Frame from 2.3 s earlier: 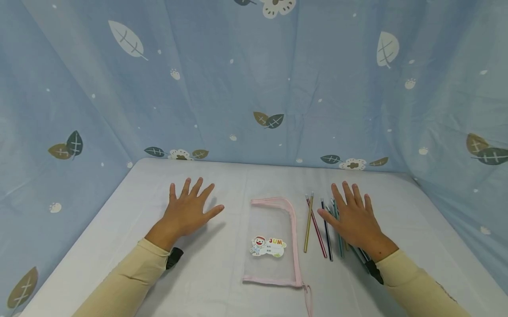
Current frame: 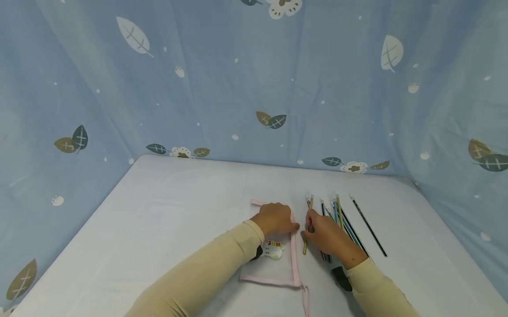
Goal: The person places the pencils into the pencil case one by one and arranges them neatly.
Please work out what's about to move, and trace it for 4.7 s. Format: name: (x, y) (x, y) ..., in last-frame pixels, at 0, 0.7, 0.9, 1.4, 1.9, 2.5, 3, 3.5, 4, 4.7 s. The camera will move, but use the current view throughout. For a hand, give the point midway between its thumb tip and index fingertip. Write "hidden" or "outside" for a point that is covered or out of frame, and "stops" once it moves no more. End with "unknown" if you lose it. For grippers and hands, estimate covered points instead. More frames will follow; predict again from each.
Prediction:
yellow pencil: (308, 225) (308, 226) (309, 226) (305, 218) (303, 208) (290, 207) (294, 209) (293, 214) (289, 223) (292, 219)
left hand: (290, 229) (287, 228) (287, 229) (281, 226) (273, 229) (269, 235) (269, 235) (270, 230) stops
right hand: (304, 232) (307, 233) (307, 233) (308, 227) (305, 215) (288, 213) (290, 215) (289, 217) (292, 208) (295, 204)

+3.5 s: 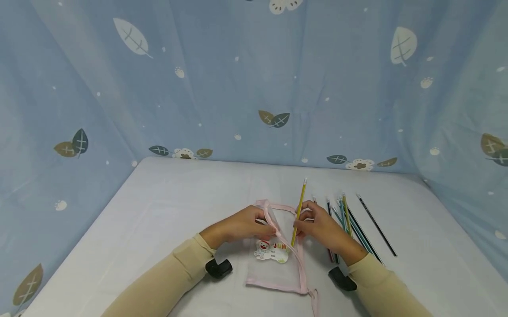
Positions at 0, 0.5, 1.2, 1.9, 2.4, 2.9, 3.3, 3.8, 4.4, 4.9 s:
yellow pencil: (298, 216) (295, 225) (297, 220) (288, 236) (287, 240) (288, 244) (286, 245) stops
left hand: (275, 232) (276, 233) (276, 231) (274, 223) (268, 219) (258, 227) stops
right hand: (294, 219) (297, 209) (301, 205) (291, 212) (285, 214) (284, 216) (281, 219) (281, 224) (289, 217) (308, 211)

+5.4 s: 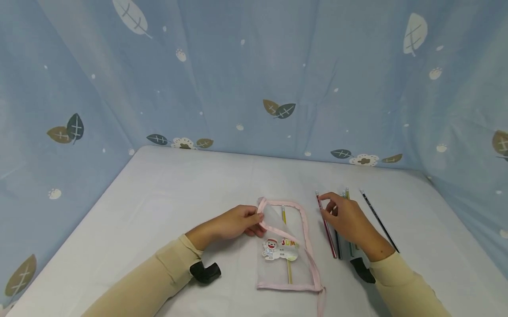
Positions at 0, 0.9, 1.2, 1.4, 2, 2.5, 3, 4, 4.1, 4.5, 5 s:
red pencil: (325, 225) (326, 225) (328, 225) (329, 226) (328, 226) (325, 221) (327, 216) (314, 209) (312, 209) (307, 221) (303, 234)
right hand: (320, 207) (321, 212) (320, 212) (321, 213) (321, 210) (320, 206) (323, 200) (317, 187) (315, 188) (309, 194) (300, 207)

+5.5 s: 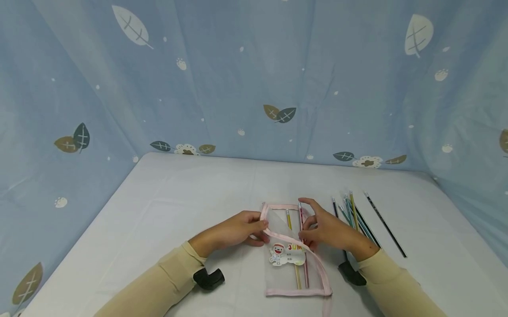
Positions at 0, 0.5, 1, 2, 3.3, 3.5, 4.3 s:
right hand: (297, 216) (295, 220) (295, 222) (294, 223) (325, 199) (330, 200) (334, 208)

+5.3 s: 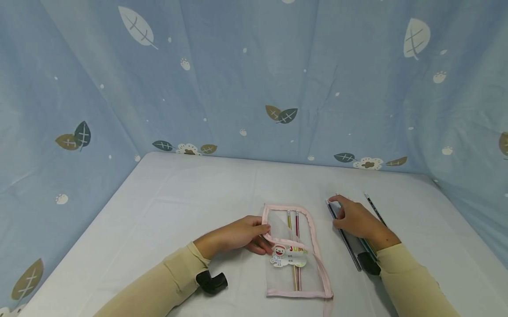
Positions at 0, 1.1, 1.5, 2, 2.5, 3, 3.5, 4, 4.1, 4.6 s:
dark blue pencil: (342, 234) (337, 224) (334, 223) (327, 222) (324, 220) (330, 206) (329, 206) (321, 213) (320, 214) (313, 223)
right hand: (331, 213) (331, 200) (331, 197) (329, 193) (325, 193) (337, 183) (338, 180) (328, 187) (326, 188) (314, 196)

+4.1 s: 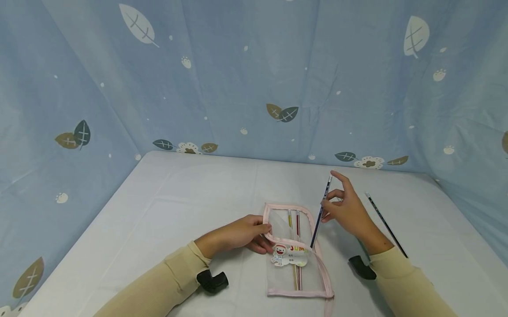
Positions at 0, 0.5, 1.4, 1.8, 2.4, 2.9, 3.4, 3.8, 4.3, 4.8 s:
dark blue pencil: (321, 212) (313, 221) (306, 240) (305, 245) (306, 249) stops
right hand: (327, 187) (315, 195) (302, 209) (298, 215) (297, 219) (295, 221) (294, 223) (297, 221) (314, 211) (332, 204)

